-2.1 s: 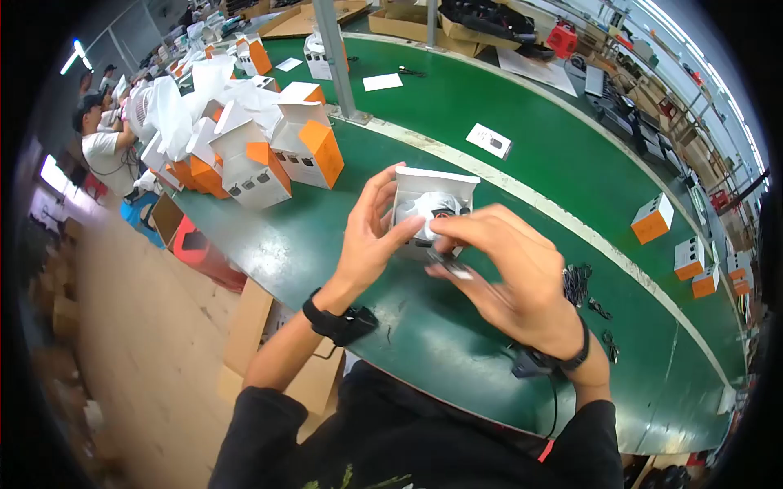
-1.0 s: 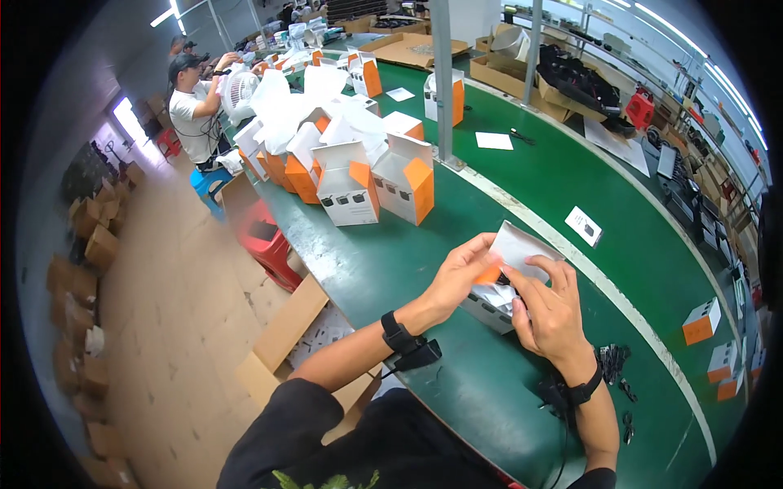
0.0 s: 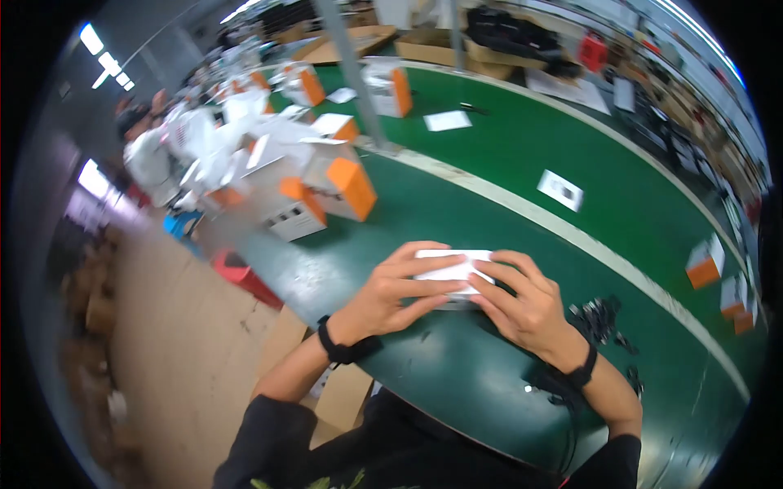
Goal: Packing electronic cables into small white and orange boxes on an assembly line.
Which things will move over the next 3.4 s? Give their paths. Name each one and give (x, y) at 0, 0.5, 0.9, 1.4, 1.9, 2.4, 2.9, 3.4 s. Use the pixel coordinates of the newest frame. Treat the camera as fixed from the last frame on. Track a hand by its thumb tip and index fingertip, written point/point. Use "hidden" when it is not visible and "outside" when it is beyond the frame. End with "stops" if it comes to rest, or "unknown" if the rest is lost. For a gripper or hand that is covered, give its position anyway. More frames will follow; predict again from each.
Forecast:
white and orange box: (453, 275) (532, 228) (670, 220) (687, 242) stops
plain white leaflet: (448, 121) (448, 121) (459, 127) (498, 129) (529, 157) (588, 221) (284, 345) hidden
white leaflet with product picture: (560, 189) (560, 189) (560, 189) (560, 189) (594, 220) (584, 222) (287, 347) hidden
left hand: (443, 292)/(461, 274) (481, 189)/(484, 162) (456, 131)/(435, 109) (502, 146)/(484, 136) (590, 223)/(591, 200) (578, 238)/(575, 214) (289, 349)/(290, 353) (325, 328)/(312, 328)
right hand: (477, 303)/(486, 280) (548, 246)/(554, 203) (671, 214)/(685, 211) (736, 198)/(745, 192) (733, 203)/(740, 189) (735, 199)/(740, 186) (697, 173)/(692, 155) (691, 208)/(683, 188)

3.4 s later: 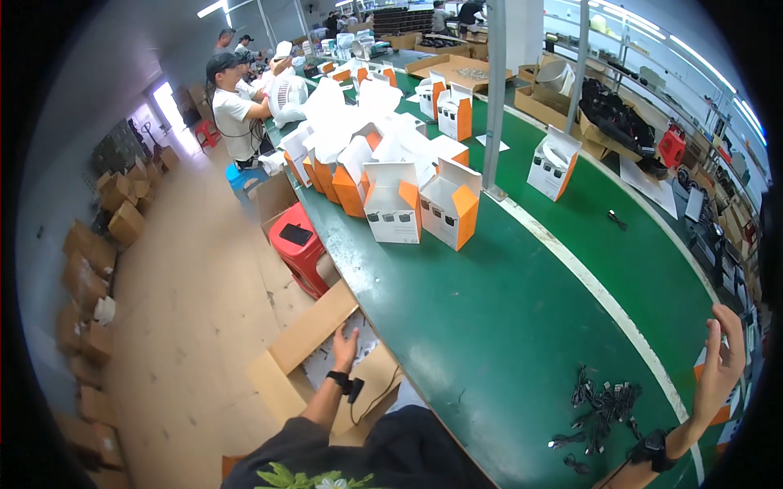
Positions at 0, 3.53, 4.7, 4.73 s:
white and orange box: (553, 164) (553, 164) (610, 221) (609, 220)
bundled black cable: (617, 220) (617, 220) (664, 269) (664, 267)
left hand: (360, 328)/(346, 323) (510, 389)/(527, 378) (603, 240)/(604, 189) (602, 242)/(605, 195)

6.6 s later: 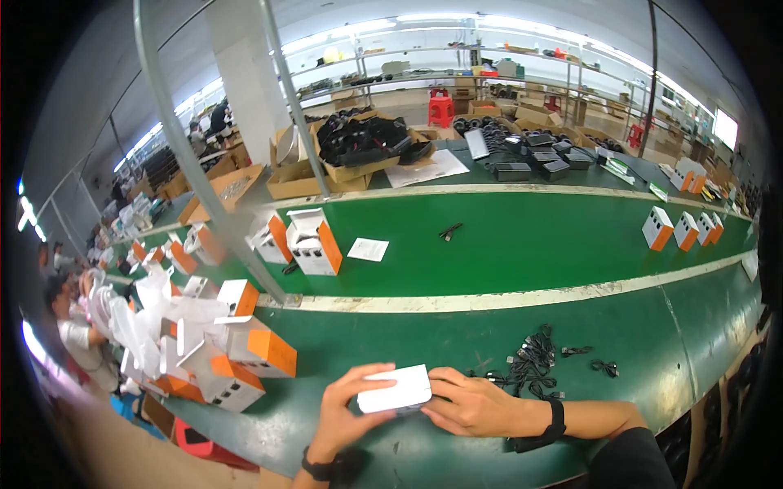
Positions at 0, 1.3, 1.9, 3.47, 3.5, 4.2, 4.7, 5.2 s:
white and orange box: (395, 391) (567, 220) (608, 218) stops
white and orange box: (314, 243) (314, 243) (314, 243) (369, 241) (373, 242) (421, 344) (416, 334) (423, 344)
plain white leaflet: (368, 249) (397, 246) (423, 278) hidden hidden hidden hidden hidden
bundled black cable: (450, 231) (450, 231) (484, 240) (614, 307) (611, 302) (422, 363) (405, 341) (436, 340)
left hand: (396, 403)/(397, 380) (413, 258)/(391, 236) (423, 293)/(419, 265) (379, 266)/(354, 232) (382, 265)/(361, 233) (432, 373)/(407, 337) (427, 371)/(407, 337) (411, 343)/(408, 327)
right hand: (432, 412)/(426, 400) (563, 236)/(572, 217) (495, 248)/(486, 239) (555, 323)/(558, 291) (554, 328)/(559, 298) (434, 368)/(437, 360) (436, 353)/(428, 340) (458, 367)/(458, 341)

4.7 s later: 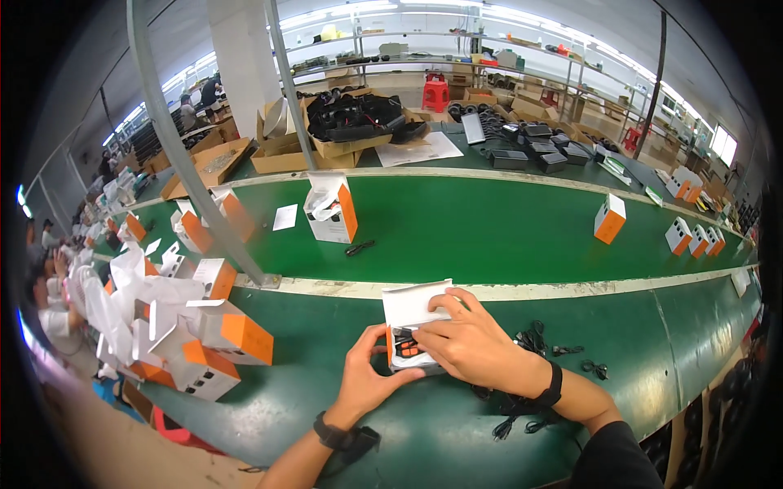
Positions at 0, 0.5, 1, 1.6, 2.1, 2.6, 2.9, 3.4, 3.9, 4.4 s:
white and orange box: (416, 330) (435, 340) (456, 344) (452, 341) (458, 339) (449, 335) (451, 339) (563, 233) (587, 221) (587, 221)
white and orange box: (330, 209) (330, 209) (330, 209) (330, 209) (330, 209) (330, 209) (330, 209) (330, 209) (427, 267) (348, 431)
bundled black cable: (407, 340) (430, 338) hidden hidden hidden hidden hidden hidden hidden hidden
bundled black cable: (358, 248) (358, 248) (358, 248) (358, 248) (358, 248) (358, 248) (358, 248) (358, 248) (358, 248) (436, 262)
left hand: (422, 367)/(400, 330) (406, 336)/(403, 319) (419, 370)/(417, 345) (406, 371)/(424, 353) (397, 362)/(415, 347) (392, 361)/(410, 344) (395, 381)/(408, 345) (392, 247)/(360, 198) (396, 297)/(382, 261) (381, 409)/(346, 381)
right hand: (433, 349)/(426, 335) (460, 367)/(461, 338) (464, 380)/(473, 360) (460, 366)/(446, 348) (441, 358)/(434, 343) (442, 358)/(429, 343) (431, 368)/(419, 343) (538, 250)/(543, 223) (493, 259)/(494, 247) (451, 261)/(449, 253)

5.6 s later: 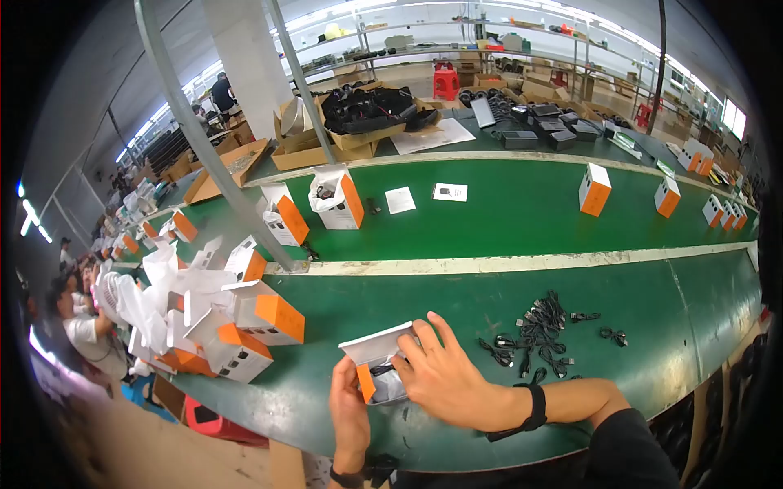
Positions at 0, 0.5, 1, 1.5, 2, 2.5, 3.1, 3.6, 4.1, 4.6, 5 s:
white and orange box: (384, 366) (388, 368) (394, 368) (393, 372) (487, 243) (582, 196) (604, 199) stops
white and orange box: (336, 198) (336, 198) (336, 198) (336, 198) (336, 198) (389, 197) (385, 377) (365, 375) (362, 370) (378, 379) (384, 374)
bundled black cable: (373, 205) (373, 205) (373, 205) (373, 205) (373, 205) (373, 205) (415, 209) (359, 407) (359, 371) hidden hidden
left hand: (371, 386)/(356, 353) (387, 367)/(385, 348) (399, 402)/(403, 378) (391, 417)/(395, 385) (395, 292)/(352, 237) (401, 225)/(345, 181) (394, 395)/(329, 356) (391, 378)/(341, 344) (383, 397)/(347, 352) (390, 405)/(383, 376) (391, 412)/(388, 390)
right hand: (418, 379)/(406, 353) (430, 399)/(422, 380) (432, 390)/(419, 376) (424, 397)/(416, 376) (506, 256)/(515, 226) (564, 216)/(570, 198) (423, 217)/(422, 210) (444, 397)/(429, 397) (404, 386)/(397, 377) (421, 408)/(411, 394) (424, 387)/(413, 371)

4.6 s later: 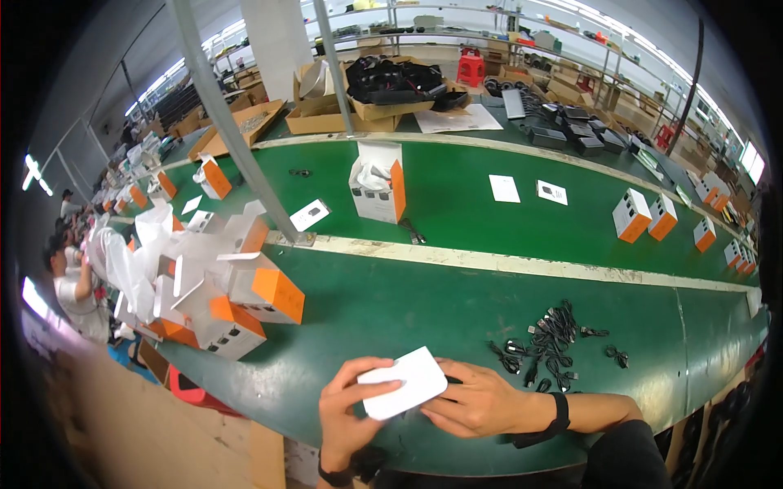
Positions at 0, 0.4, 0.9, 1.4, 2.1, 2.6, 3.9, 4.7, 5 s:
white and orange box: (403, 384) (411, 380) (469, 340) (643, 225) stops
white and orange box: (378, 183) (378, 183) (378, 183) (421, 180) (344, 385) (322, 385) (385, 391) (375, 384) (395, 384)
bundled black cable: (412, 232) (412, 232) (412, 232) (412, 232) (453, 219) (439, 373) hidden hidden hidden
left hand: (404, 406)/(400, 376) (402, 413)/(404, 391) (405, 405)/(407, 360) (430, 205)/(373, 158) (394, 411)/(296, 366) (388, 388)/(318, 351) (381, 425)/(379, 402) (353, 424)/(361, 396) (372, 409)/(384, 380)
right hand: (435, 411)/(427, 396) (442, 389)/(435, 373) (460, 364)/(448, 324) (630, 235)/(646, 222) (458, 228)/(464, 224) (438, 360)/(433, 354) (424, 411)/(418, 392) (403, 410)/(380, 393) (401, 402)/(372, 345)

